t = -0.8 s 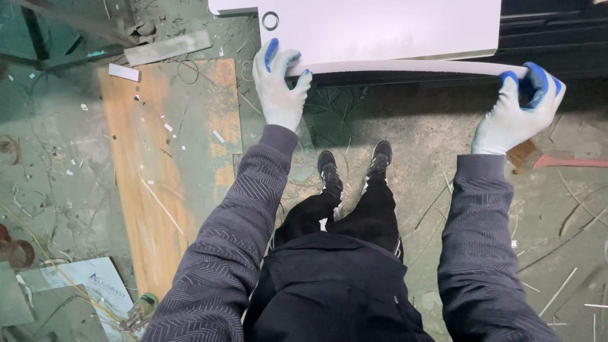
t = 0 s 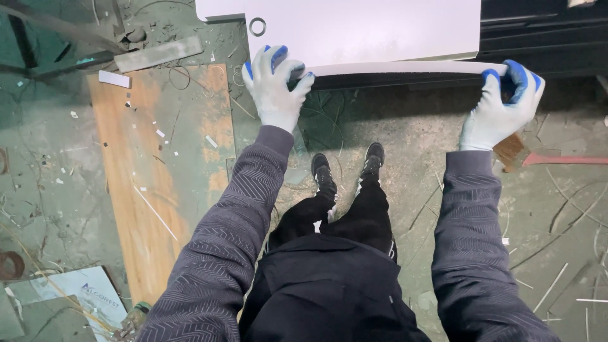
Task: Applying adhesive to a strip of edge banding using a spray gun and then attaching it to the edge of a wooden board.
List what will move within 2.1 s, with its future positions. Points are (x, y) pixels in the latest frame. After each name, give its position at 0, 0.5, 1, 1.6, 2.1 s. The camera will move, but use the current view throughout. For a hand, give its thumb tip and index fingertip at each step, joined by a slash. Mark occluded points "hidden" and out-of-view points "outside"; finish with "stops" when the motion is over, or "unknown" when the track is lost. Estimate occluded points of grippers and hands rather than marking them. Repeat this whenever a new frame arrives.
left hand: (311, 76)/(304, 73) (308, 73)/(301, 68) (316, 75)/(315, 73) (330, 76)/(314, 74) (330, 73)/(322, 75)

